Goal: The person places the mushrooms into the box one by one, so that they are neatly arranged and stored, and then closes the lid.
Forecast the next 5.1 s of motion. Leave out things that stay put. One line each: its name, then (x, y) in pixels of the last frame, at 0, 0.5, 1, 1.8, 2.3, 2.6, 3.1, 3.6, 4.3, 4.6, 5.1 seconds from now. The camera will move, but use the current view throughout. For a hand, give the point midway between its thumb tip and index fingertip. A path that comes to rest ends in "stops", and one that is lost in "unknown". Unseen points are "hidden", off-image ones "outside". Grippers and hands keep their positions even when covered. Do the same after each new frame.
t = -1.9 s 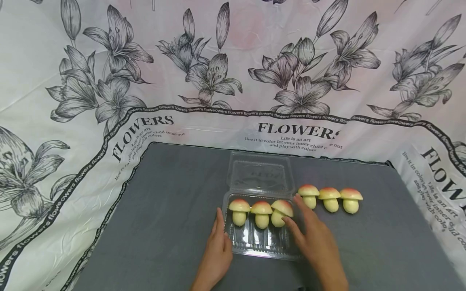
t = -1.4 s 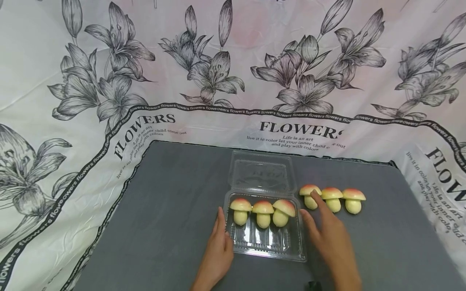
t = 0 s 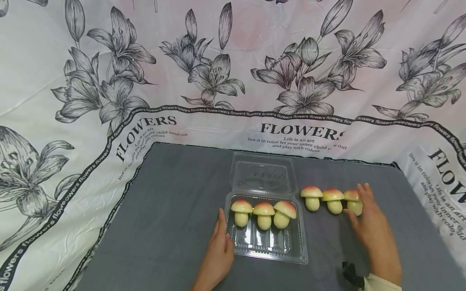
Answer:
red-capped toy mushroom: (354, 201) (354, 202) (354, 202) (357, 201) (360, 196) (355, 192) (339, 191) (323, 192) (289, 201) (273, 210) (256, 221)
right hand: (355, 197) (356, 197) (355, 199) (359, 199) (362, 194) (357, 192) (342, 192) (325, 192) (291, 204) (277, 211) (260, 223)

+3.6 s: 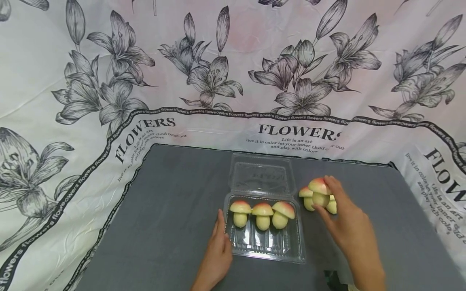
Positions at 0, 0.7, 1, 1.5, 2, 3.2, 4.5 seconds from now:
red-capped toy mushroom: (320, 191) (286, 200) (271, 209) (254, 221) (244, 228) (237, 237) (239, 237)
right hand: (323, 192) (289, 203) (275, 211) (258, 223) (250, 229) (241, 235) (262, 217)

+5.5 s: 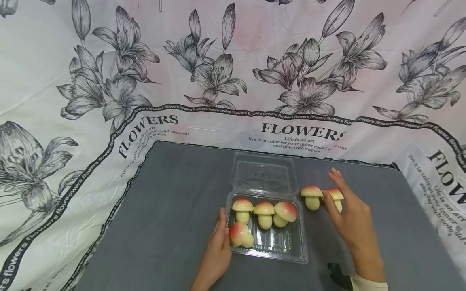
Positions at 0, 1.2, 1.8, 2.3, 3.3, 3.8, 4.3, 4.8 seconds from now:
red-capped toy mushroom: (336, 199) (336, 199) (332, 200) (333, 199) (335, 196) (334, 194) (325, 196) (305, 204)
right hand: (329, 185) (335, 193) (333, 196) (335, 198) (336, 194) (335, 194) (326, 197) (307, 206)

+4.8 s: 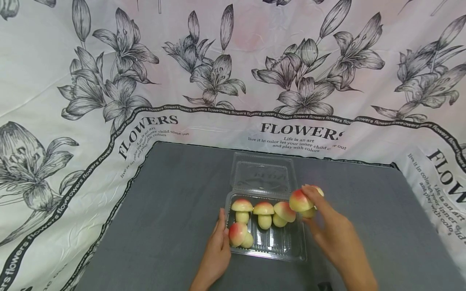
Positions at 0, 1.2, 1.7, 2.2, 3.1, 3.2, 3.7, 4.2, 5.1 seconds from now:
red-capped toy mushroom: (302, 203) (264, 223) (259, 228) stops
right hand: (305, 205) (268, 225) (264, 230) (263, 230) (264, 230) (264, 231) (267, 233) (272, 231) (320, 202)

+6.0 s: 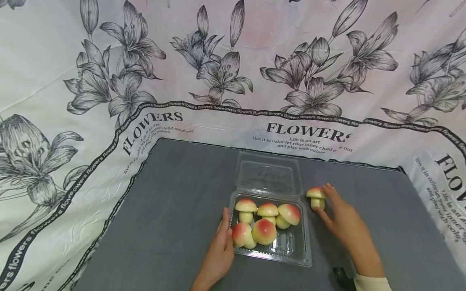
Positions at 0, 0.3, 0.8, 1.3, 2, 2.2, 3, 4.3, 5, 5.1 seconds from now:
red-capped toy mushroom: (316, 198) (316, 198) (317, 198) (319, 197) (321, 197) (322, 196) (309, 205) (291, 235) (287, 234) (287, 234)
right hand: (322, 196) (320, 196) (321, 197) (322, 196) (324, 196) (324, 195) (312, 206) (296, 238) stops

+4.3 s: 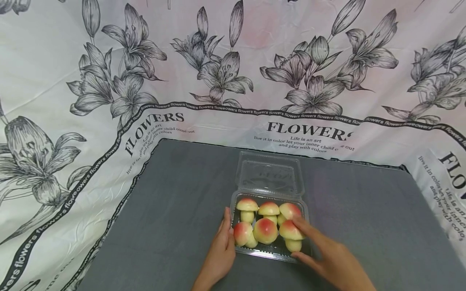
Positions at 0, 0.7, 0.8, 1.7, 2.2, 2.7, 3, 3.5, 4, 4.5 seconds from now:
red-capped toy mushroom: (292, 234) (288, 233) (288, 233) (288, 236) (288, 238) stops
left hand: (235, 217) (236, 216) (235, 216) (235, 216) (236, 216) (235, 216) (233, 214) (229, 186) (238, 174) (234, 164)
right hand: (297, 237) (295, 235) (296, 234) (296, 237) (292, 238) (293, 240) (299, 231) (314, 195) (307, 185) (314, 178)

